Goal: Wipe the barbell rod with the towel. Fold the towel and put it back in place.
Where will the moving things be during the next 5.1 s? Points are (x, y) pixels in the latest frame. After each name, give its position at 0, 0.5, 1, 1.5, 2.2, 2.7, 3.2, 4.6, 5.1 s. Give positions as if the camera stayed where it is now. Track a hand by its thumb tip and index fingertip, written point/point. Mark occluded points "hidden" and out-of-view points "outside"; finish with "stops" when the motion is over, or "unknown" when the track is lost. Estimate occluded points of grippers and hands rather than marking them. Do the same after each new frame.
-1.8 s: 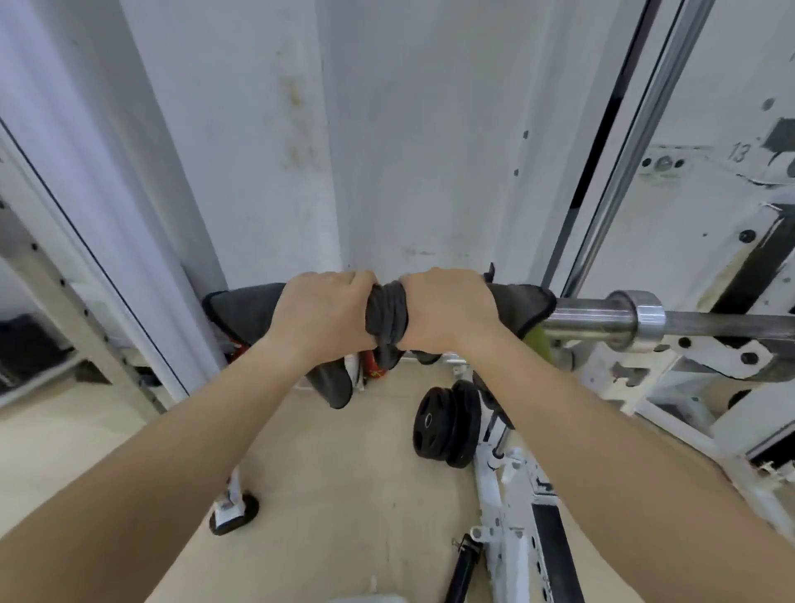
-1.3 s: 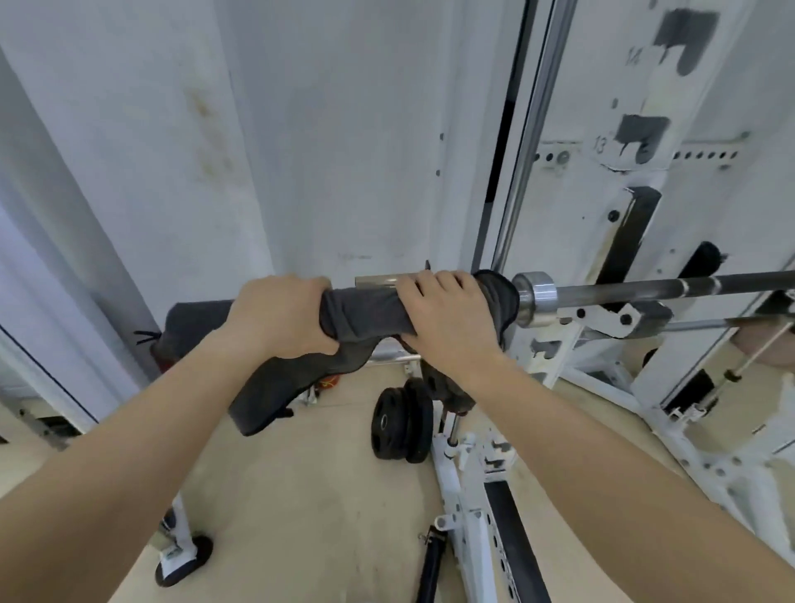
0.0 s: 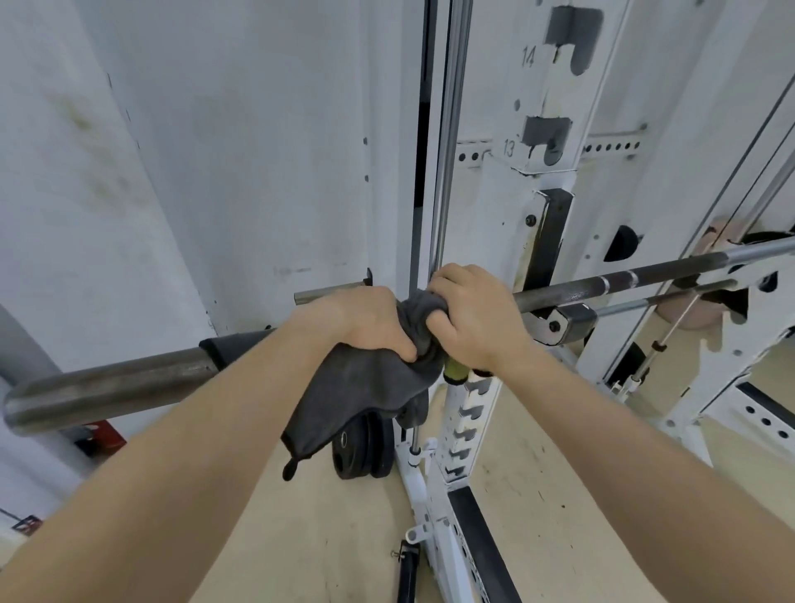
gray and green towel: (379, 367) (391, 366) (386, 356) (155, 398) (71, 425) (60, 425) (69, 432) (30, 482) outside
left hand: (417, 357)/(390, 346) (406, 339)/(383, 325) (398, 332)/(377, 323) (154, 401)/(118, 384) (23, 439)/(15, 398) outside outside/(14, 462) outside (28, 535)/(50, 555)
right hand: (431, 309)/(436, 308) (426, 299)/(441, 310) (414, 296)/(422, 308) (157, 361)/(194, 359) (40, 377)/(88, 374) (33, 382)/(80, 381) (44, 375)/(86, 382) (61, 425)/(86, 359) (173, 446)/(99, 494)

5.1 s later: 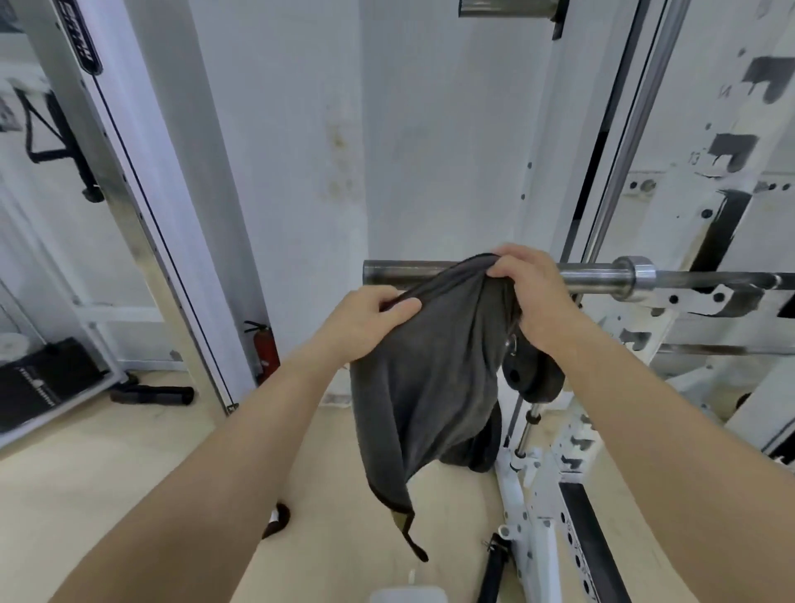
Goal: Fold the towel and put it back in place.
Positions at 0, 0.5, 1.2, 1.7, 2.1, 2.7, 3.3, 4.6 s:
gray and green towel: (437, 373) (474, 413) (370, 521) (421, 557) outside outside (445, 531) outside
left hand: (416, 299)/(414, 316) (377, 389)/(384, 406) (383, 413)/(380, 421) (339, 427)/(338, 419) (416, 505)/(414, 485) (404, 502)/(407, 483) (395, 596)/outside (391, 550)/(396, 514)
right hand: (487, 272)/(475, 270) (527, 330)/(513, 323) (425, 523)/(426, 518) (552, 512)/(542, 513) (478, 504)/(477, 512) (407, 541)/(402, 503) (475, 426)/(461, 437) (414, 547)/(416, 522)

